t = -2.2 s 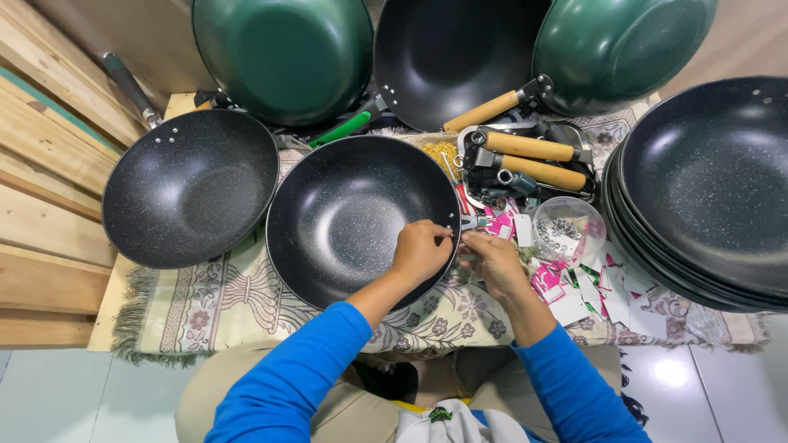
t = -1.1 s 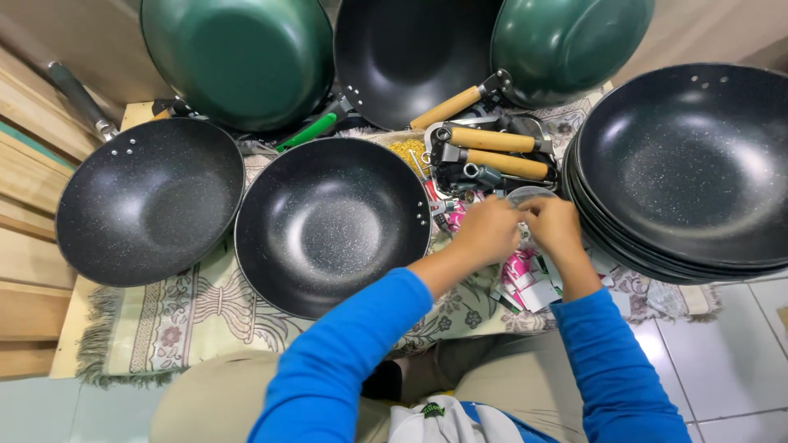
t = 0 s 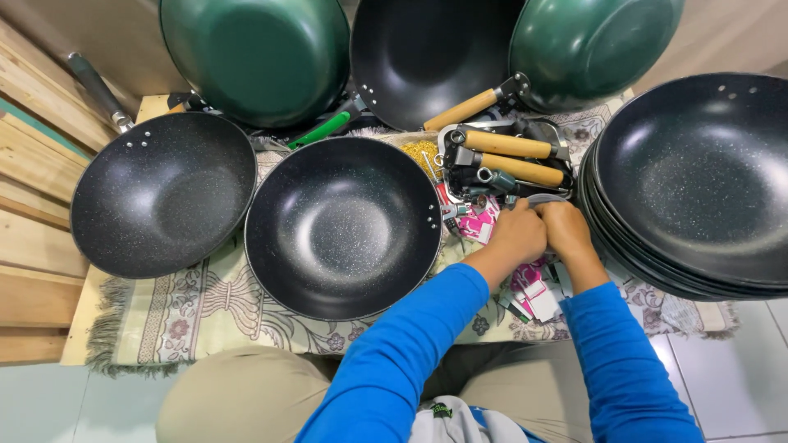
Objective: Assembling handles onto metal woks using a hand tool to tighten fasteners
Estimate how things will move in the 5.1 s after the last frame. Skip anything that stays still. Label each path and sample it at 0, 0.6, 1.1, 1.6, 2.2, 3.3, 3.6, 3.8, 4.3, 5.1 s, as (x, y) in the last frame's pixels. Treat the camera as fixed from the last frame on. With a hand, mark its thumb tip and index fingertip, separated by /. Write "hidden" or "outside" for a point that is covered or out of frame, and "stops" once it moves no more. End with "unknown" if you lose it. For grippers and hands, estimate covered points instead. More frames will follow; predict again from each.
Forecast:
left hand: (547, 232)/(540, 234) (438, 230)/(437, 209) (438, 258)/(426, 222) (435, 259)/(426, 224) (436, 248)/(426, 215) stops
right hand: (539, 214)/(538, 221) (450, 240)/(455, 234) (438, 227)/(441, 229) (437, 227)/(440, 228) (436, 222)/(443, 212) (434, 216)/(436, 212) stops

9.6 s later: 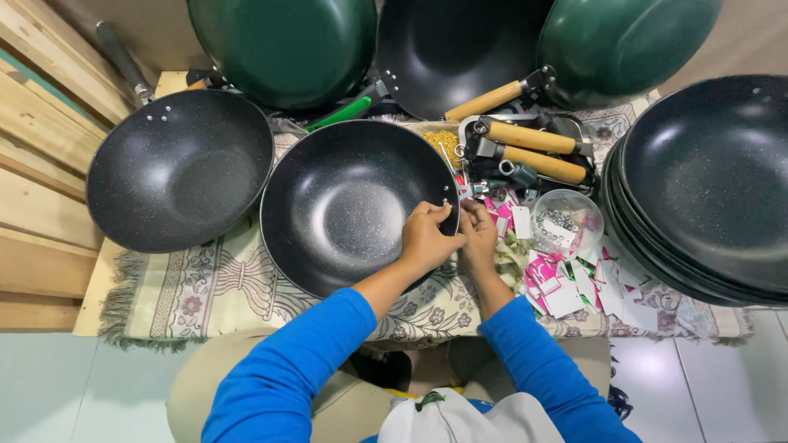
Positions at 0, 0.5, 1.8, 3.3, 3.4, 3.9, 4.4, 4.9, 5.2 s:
black speckled wok with metal handle bracket: (359, 210) (359, 209) (360, 211) (361, 209) (359, 209) (363, 216) (374, 232) (377, 232) (383, 227)
left hand: (460, 235)/(451, 204) (461, 234)/(450, 204) (460, 238)/(448, 204) (465, 233)/(448, 209) (458, 223)/(448, 210) (435, 211)/(445, 199) (379, 188)/(384, 159) (355, 192)/(343, 170) (340, 185)/(333, 175)
right hand: (459, 207)/(458, 204) (460, 210)/(457, 209) (459, 209)/(458, 204) (464, 206)/(456, 206) (464, 207)/(456, 207) (447, 229)/(456, 197) (456, 193)/(460, 158) (460, 208)/(462, 172) (454, 171)/(450, 152)

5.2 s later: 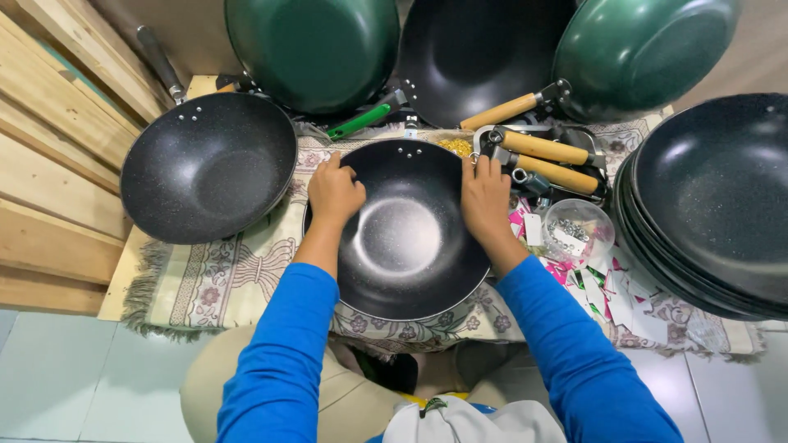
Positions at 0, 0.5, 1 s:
right hand: (469, 177)/(466, 159) (455, 183)/(439, 149) (451, 184)/(435, 154)

